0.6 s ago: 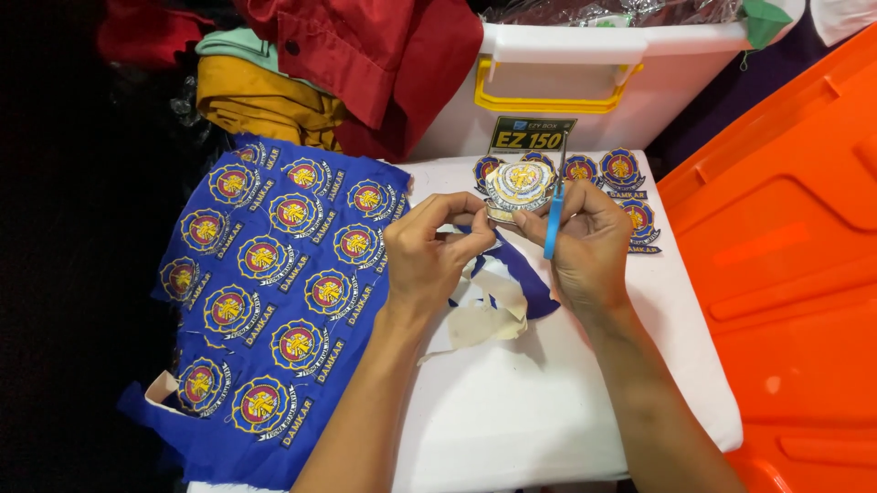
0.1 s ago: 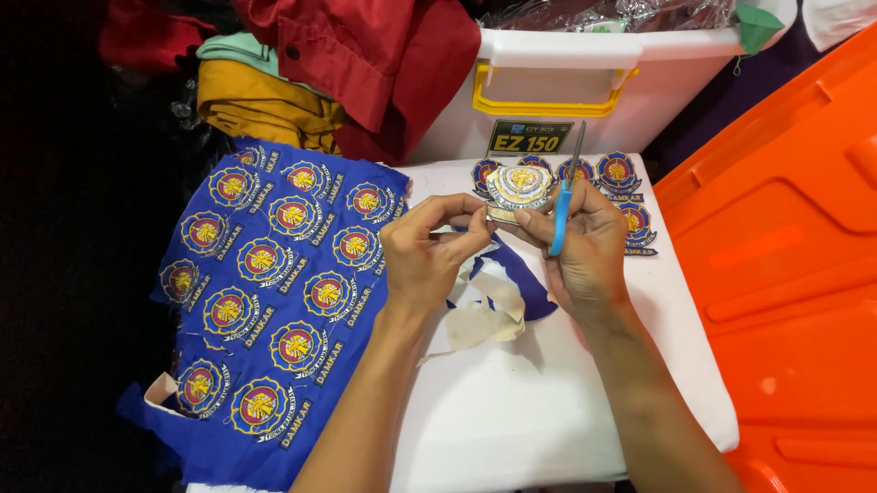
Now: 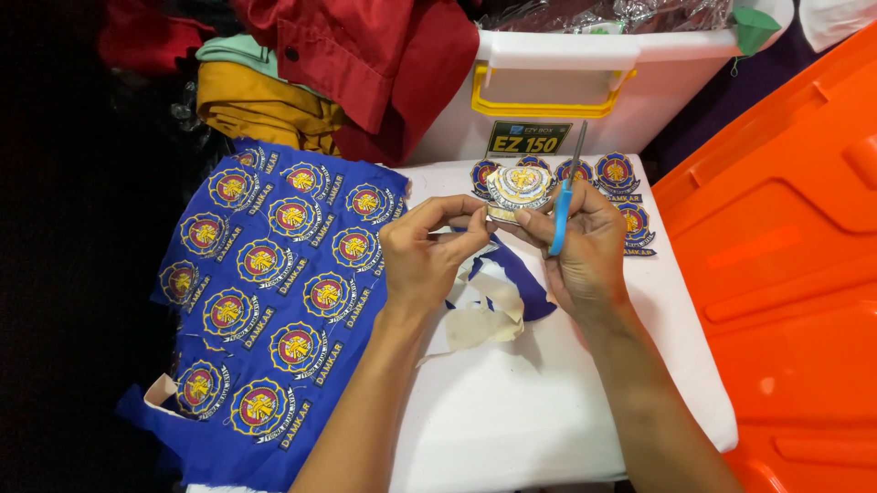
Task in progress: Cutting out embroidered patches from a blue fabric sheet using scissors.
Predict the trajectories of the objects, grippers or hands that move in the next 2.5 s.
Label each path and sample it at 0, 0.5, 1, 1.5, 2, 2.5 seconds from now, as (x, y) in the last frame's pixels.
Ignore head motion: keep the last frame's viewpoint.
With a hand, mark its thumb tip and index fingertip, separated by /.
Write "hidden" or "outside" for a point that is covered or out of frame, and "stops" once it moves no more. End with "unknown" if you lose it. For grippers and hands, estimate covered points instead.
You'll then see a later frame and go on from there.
blue-handled scissors: (565, 199) (571, 196) (575, 192) (513, 214) stops
cut-out embroidered patch: (519, 192) (521, 190) (519, 193) (461, 192) stops
left hand: (481, 214)/(478, 207) (478, 210)/(475, 203) (492, 209)/(488, 201) (461, 190)/(458, 182) stops
right hand: (514, 211)/(548, 223) (523, 209)/(555, 219) (521, 206)/(548, 216) (515, 241)/(542, 232) (545, 245)/(544, 233) (544, 242)/(543, 232)

